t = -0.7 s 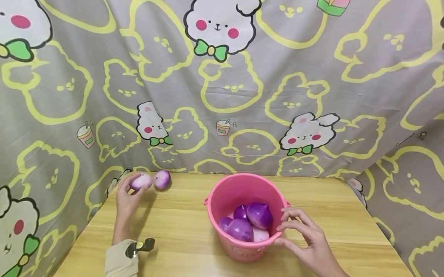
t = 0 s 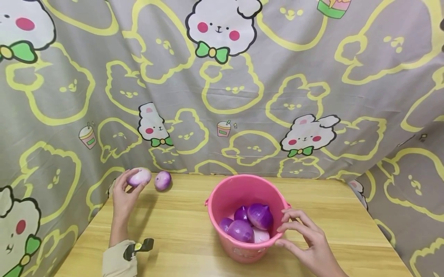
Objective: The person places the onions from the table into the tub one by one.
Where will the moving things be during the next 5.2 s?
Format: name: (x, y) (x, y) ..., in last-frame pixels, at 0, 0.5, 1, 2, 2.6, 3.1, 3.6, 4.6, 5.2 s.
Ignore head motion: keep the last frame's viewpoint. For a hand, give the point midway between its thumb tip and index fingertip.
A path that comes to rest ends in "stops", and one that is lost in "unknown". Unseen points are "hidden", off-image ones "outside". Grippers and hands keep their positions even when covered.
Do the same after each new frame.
purple and white onion: (139, 178) (140, 176) (140, 173) (144, 170) (146, 168) (148, 168) (150, 167) (157, 166) (161, 167)
left hand: (139, 178) (139, 177) (140, 175) (144, 172) (146, 171) (149, 171) (150, 170) (157, 171) (161, 172)

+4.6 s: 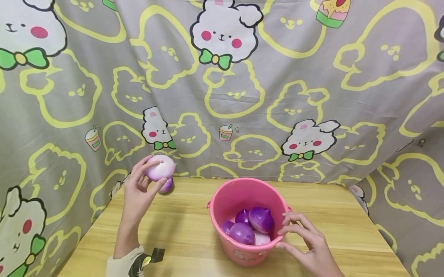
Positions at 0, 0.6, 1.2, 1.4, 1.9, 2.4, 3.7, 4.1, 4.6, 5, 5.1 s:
purple and white onion: (160, 168) (165, 168) (170, 169) (172, 170) (177, 171) (187, 174) (205, 181) (211, 185) (215, 187) (219, 188) (220, 189)
left hand: (161, 173) (165, 174) (170, 176) (172, 177) (178, 179) (188, 182) (206, 189) (211, 191) (215, 194) (218, 196) (220, 197)

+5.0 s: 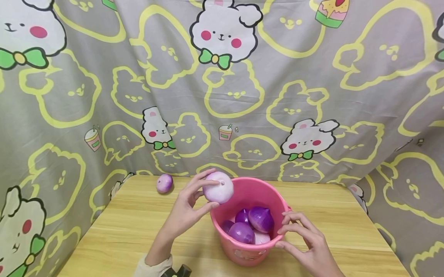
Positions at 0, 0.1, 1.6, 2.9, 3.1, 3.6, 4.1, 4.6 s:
purple and white onion: (219, 188) (220, 189) (238, 208) stops
left hand: (218, 195) (220, 196) (224, 200) (200, 183) (199, 182) (194, 178) stops

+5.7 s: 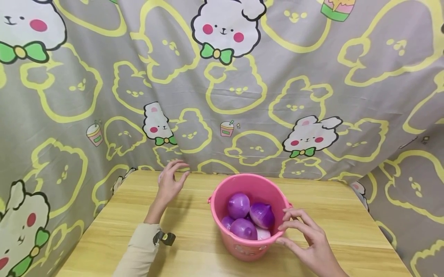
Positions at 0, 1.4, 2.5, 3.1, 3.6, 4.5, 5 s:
left hand: (188, 170) (177, 171) (171, 174) (171, 176) (170, 176) (166, 175) (163, 175)

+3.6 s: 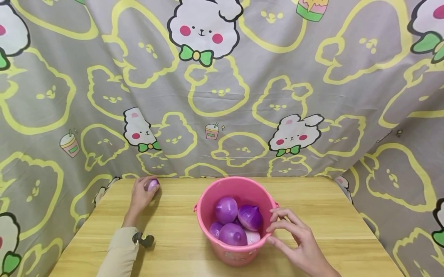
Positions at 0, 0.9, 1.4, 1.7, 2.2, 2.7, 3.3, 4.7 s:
purple and white onion: (152, 185) (149, 186) (146, 187) (145, 187) (145, 185) (145, 183) (145, 180) (145, 176)
left hand: (155, 183) (151, 182) (147, 182) (146, 183) (146, 182) (145, 178) (145, 176) (145, 172)

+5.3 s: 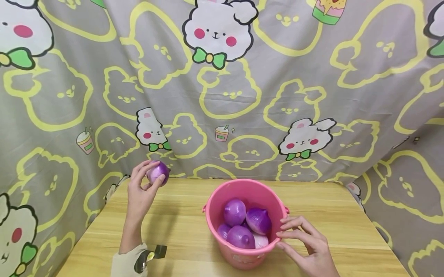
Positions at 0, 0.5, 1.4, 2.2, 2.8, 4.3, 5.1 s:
purple and white onion: (159, 174) (161, 173) (161, 172) (162, 171) (164, 172) (181, 174) (189, 177)
left hand: (160, 171) (161, 171) (163, 171) (162, 171) (165, 173) (183, 176) (192, 179)

